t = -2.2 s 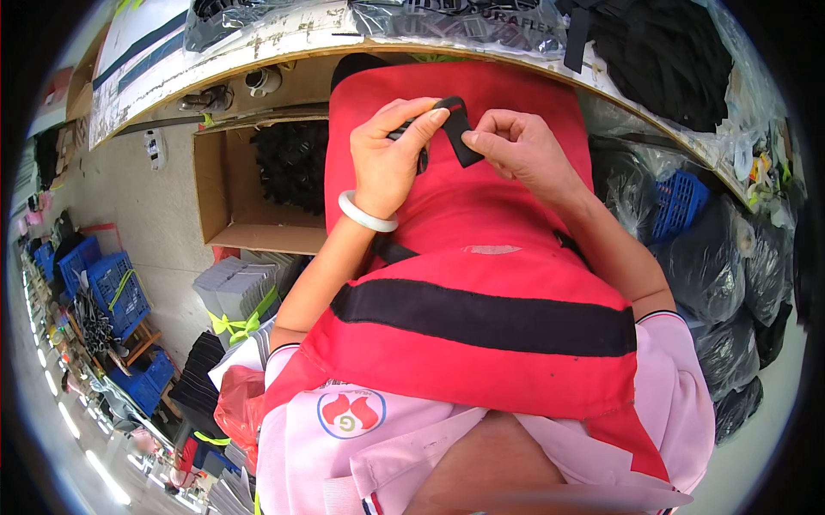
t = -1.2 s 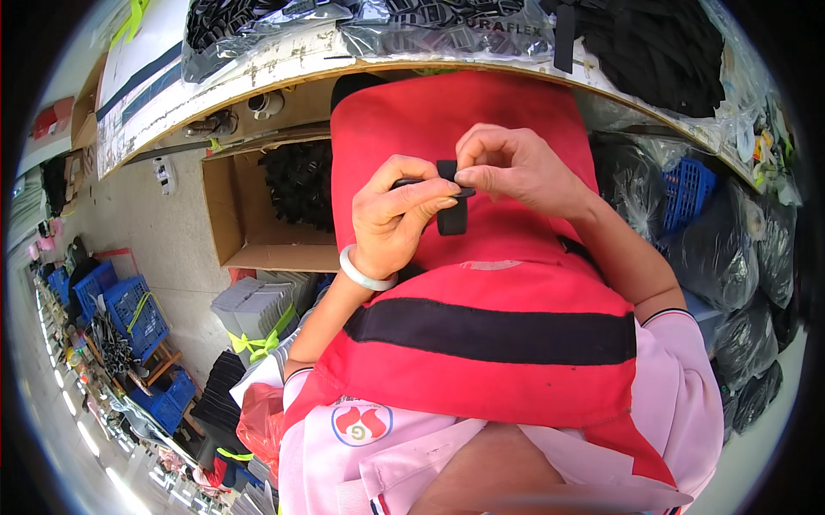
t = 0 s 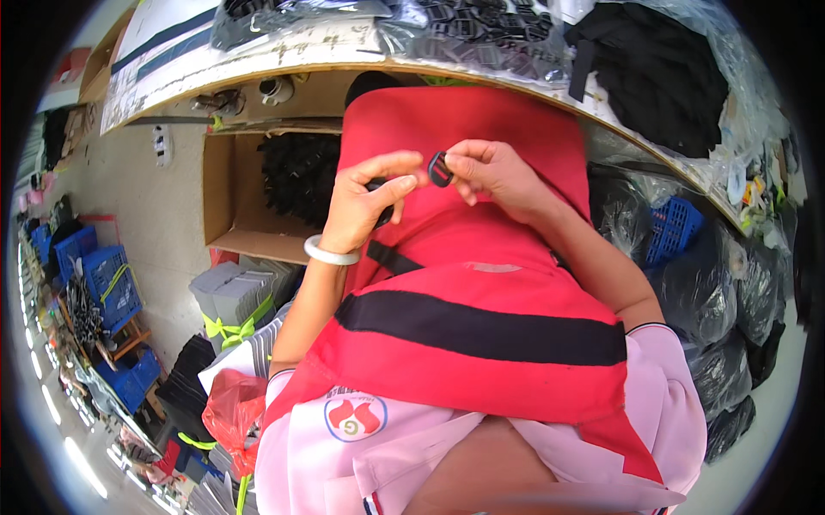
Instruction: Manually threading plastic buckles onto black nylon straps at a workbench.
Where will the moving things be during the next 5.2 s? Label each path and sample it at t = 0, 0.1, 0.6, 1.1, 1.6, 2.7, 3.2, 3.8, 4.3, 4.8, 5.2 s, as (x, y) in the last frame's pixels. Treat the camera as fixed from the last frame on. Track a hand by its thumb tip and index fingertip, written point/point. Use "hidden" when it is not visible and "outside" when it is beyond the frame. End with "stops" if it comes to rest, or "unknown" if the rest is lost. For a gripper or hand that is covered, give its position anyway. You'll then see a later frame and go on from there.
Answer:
black plastic buckle: (440, 169) (437, 168) (434, 161) (509, 118) (545, 148) (475, 120) (469, 125) (453, 113) (454, 125) (459, 182) (467, 199)
black nylon strap: hidden hidden (578, 68) (682, 25) (619, 34) (503, 165) (478, 161) (474, 133) (463, 146) (454, 175) (459, 190)
black nylon strap: hidden hidden hidden hidden (569, 86) (456, 103) (454, 103) (427, 98) (418, 100) (414, 144) (423, 167)
handful of black plastic buckles: (380, 203) (398, 217) (427, 196) (471, 148) (503, 157) (435, 139) (431, 148) (426, 158) (409, 147) hidden hidden
left hand: (411, 180)/(418, 157) (418, 177)/(435, 189) (425, 156)/(444, 164) (503, 124)/(510, 132) (541, 149)/(549, 152) (474, 132)/(477, 125) (457, 146)/(460, 123) (452, 119)/(454, 117) (450, 136)/(448, 121) (439, 183)/(446, 168) (448, 205)/(453, 188)
right hand: (449, 158)/(442, 169) (451, 164)/(441, 165) (590, 91)/(577, 72) (681, 31)/(675, 21) (631, 35)/(609, 26) (494, 135)/(491, 150) (495, 118)/(484, 123) (490, 123)/(491, 122) (471, 138)/(478, 146) (471, 155)/(467, 162) (479, 161)/(482, 159)

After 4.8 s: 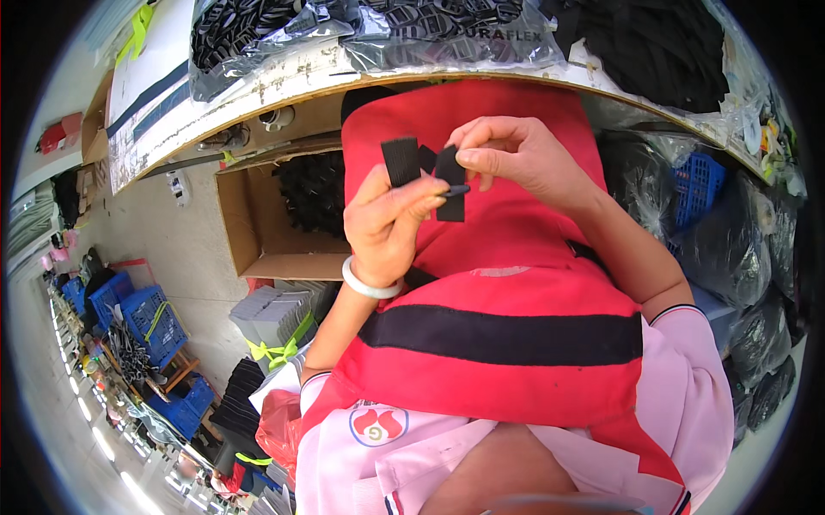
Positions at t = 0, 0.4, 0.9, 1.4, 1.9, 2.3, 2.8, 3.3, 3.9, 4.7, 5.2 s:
black plastic buckle: (455, 191) (465, 208) (463, 205) hidden hidden hidden hidden hidden hidden hidden hidden
black nylon strap: (450, 184) (456, 200) (455, 207) hidden hidden hidden hidden hidden hidden hidden hidden
black nylon strap: (402, 161) (415, 183) (421, 180) (381, 179) (446, 119) (431, 170) (449, 168) (424, 163) (448, 164) (439, 174) (440, 155)
black plastic buckle: hidden hidden hidden hidden hidden hidden (444, 177) (420, 175) (416, 140) (428, 152) (422, 136)
handful of black plastic buckles: hidden hidden hidden hidden (391, 190) (418, 189) (441, 189) (421, 192) (396, 170) (408, 186) (410, 176)
left hand: (435, 195)/(440, 180) (448, 216)/(448, 200) (444, 211)/(446, 198) (407, 204)/(410, 194) (373, 164)/(393, 149) (437, 191)/(427, 145) (427, 162)/(439, 142) (407, 160)/(417, 138) (428, 156)/(427, 162) (416, 149)/(425, 146) (420, 147)/(423, 134)
right hand: (462, 161)/(461, 167) (470, 167)/(473, 164) (465, 181)/(461, 166) (343, 108)/(334, 77) (445, 95)/(438, 103) (436, 176)/(438, 178) (447, 171)/(441, 164) (441, 182)/(428, 174) (444, 143)/(444, 149) (438, 139)/(434, 136) (445, 147)/(454, 152)

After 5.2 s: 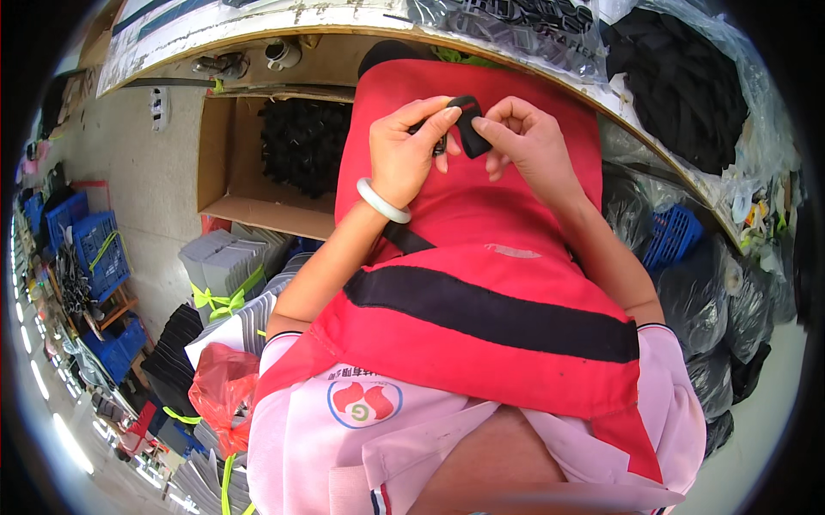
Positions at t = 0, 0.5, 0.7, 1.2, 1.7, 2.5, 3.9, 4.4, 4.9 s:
black nylon strap: (470, 127) (466, 142) (471, 138) (425, 151) hidden hidden hidden hidden hidden
black plastic buckle: (458, 104) (472, 153) (476, 162) (427, 181) hidden hidden hidden hidden hidden
black plastic buckle: hidden hidden hidden hidden (410, 145) (443, 117) (484, 115) (475, 121) (473, 114)
black nylon strap: hidden hidden hidden hidden hidden (614, 57) (508, 146) (491, 147) (486, 137)
black plastic buckle: hidden hidden hidden hidden hidden hidden hidden (441, 156) (430, 133)
left hand: (453, 114)/(457, 103) (451, 155)/(464, 146) (453, 166)/(465, 156) (400, 178)/(412, 166) (414, 165)/(412, 113) (454, 128)/(454, 123) (474, 134)/(478, 123) (459, 118)/(473, 124) (466, 116)/(468, 109)
right hand: (480, 121)/(485, 129) (485, 130)/(479, 135) (491, 119)/(486, 122) (438, 135)/(440, 114) (428, 140)/(421, 142) (619, 69)/(612, 57) (497, 107)/(481, 106) (489, 134)/(485, 124) (493, 136)/(501, 143)

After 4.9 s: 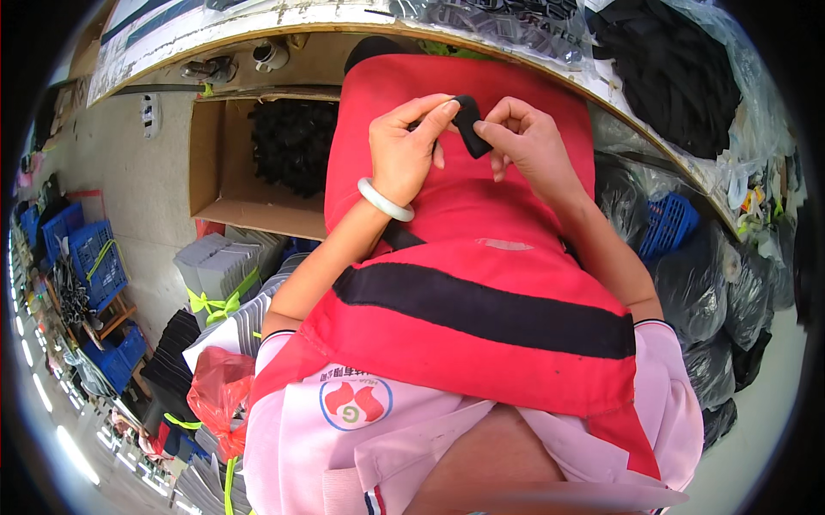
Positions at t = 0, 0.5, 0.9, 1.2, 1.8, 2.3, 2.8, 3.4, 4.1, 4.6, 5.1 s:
black plastic buckle: (458, 104) (466, 109) (465, 150) (452, 132) (466, 164) (352, 189) hidden hidden hidden hidden hidden
black nylon strap: (472, 127) (466, 126) (458, 146) (452, 140) (458, 151) (365, 174) hidden hidden hidden hidden hidden
black plastic buckle: (415, 126) (418, 128) hidden hidden hidden hidden (335, 124) (413, 110) (429, 126) (441, 101) (452, 99)
black nylon strap: hidden hidden hidden hidden hidden hidden hidden hidden (597, 24) (646, 52) (496, 153)
left hand: (450, 107)/(453, 100) (457, 120)/(460, 104) (449, 154)/(462, 140) (443, 141)/(450, 125) (445, 164)/(459, 156) (331, 188)/(341, 178) (343, 127)/(348, 106) (418, 115)/(417, 100) (430, 132)/(434, 130) (436, 106)/(443, 125) (449, 118)/(455, 106)
right hand: (480, 126)/(488, 133) (481, 117)/(481, 123) (484, 127)/(479, 129) (462, 169)/(462, 176) (475, 132)/(471, 135) (432, 153)/(431, 144) (615, 31)/(604, 20) (616, 24)/(613, 6) (599, 29)/(597, 9) (641, 33)/(631, 20) (479, 103)/(473, 115)

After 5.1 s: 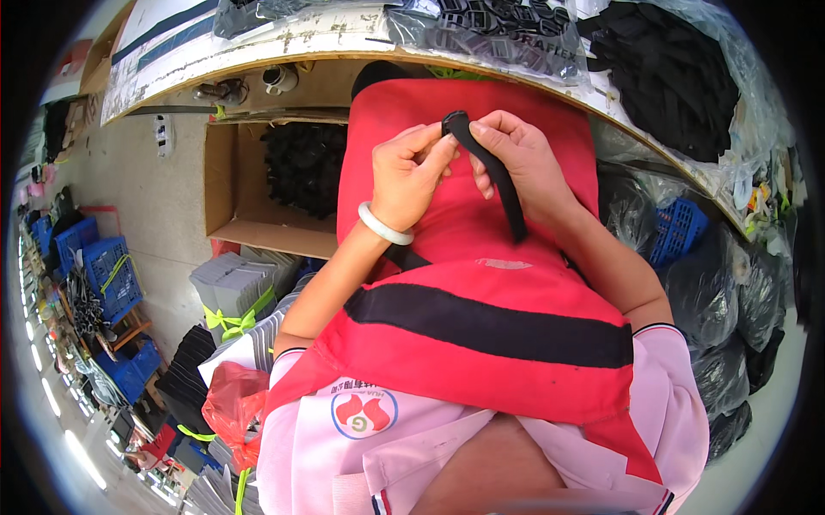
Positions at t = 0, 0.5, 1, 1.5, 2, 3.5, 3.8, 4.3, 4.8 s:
black nylon strap: (496, 174) (491, 167) (479, 127) (466, 132) (456, 138) hidden hidden hidden hidden
handful of black plastic buckles: hidden hidden hidden hidden hidden outside outside outside (449, 151)
left hand: (452, 141)/(457, 129) (452, 143)/(455, 128) (445, 117)/(455, 117) (451, 137)/(453, 119) (450, 145)/(450, 129) outside outside outside (462, 121)/(475, 129)
right hand: (479, 126)/(474, 138) (477, 115)/(463, 120) (486, 122)/(479, 113) (475, 132)/(472, 113) (467, 137)/(462, 118) (446, 170)/(442, 163) (454, 162)/(452, 157) (482, 126)/(482, 108) (505, 150)/(499, 135)

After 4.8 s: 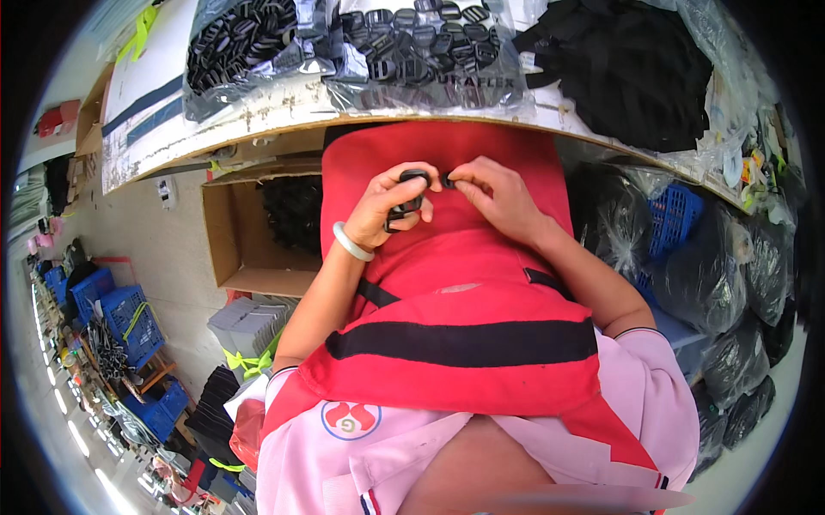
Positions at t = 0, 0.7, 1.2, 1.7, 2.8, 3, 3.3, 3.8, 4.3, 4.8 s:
handful of black plastic buckles: (406, 203) (391, 210) (426, 213) (410, 204) (400, 200) (401, 205) (398, 204) (398, 208) (406, 220) (398, 198)
black plastic buckle: (447, 180) (455, 184) (454, 190) (431, 168) (434, 175) (433, 177) (433, 179) (429, 182) (429, 185) (431, 178)
black nylon strap: hidden hidden hidden (551, 53) (466, 228) (465, 230) (470, 226) (476, 230) (468, 227) (446, 201)
black nylon strap: hidden hidden hidden (527, 25) (451, 147) stops
left hand: (413, 174)/(428, 178) (399, 179)/(411, 178) (439, 189)/(448, 195) (422, 171)/(432, 179) (429, 194)/(429, 186) (428, 196)/(424, 184) (425, 200)/(425, 189) (426, 200)/(423, 191) (417, 184)/(428, 184) (424, 184)/(429, 179)
right hand: (464, 189)/(456, 175) (457, 188)/(458, 180) (500, 126)/(502, 120) (554, 41)/(548, 28) (446, 190)/(452, 205) (444, 185)/(448, 202) (442, 187)/(451, 203) (440, 178)/(443, 193) (437, 181)/(433, 176) (443, 189)/(453, 194)

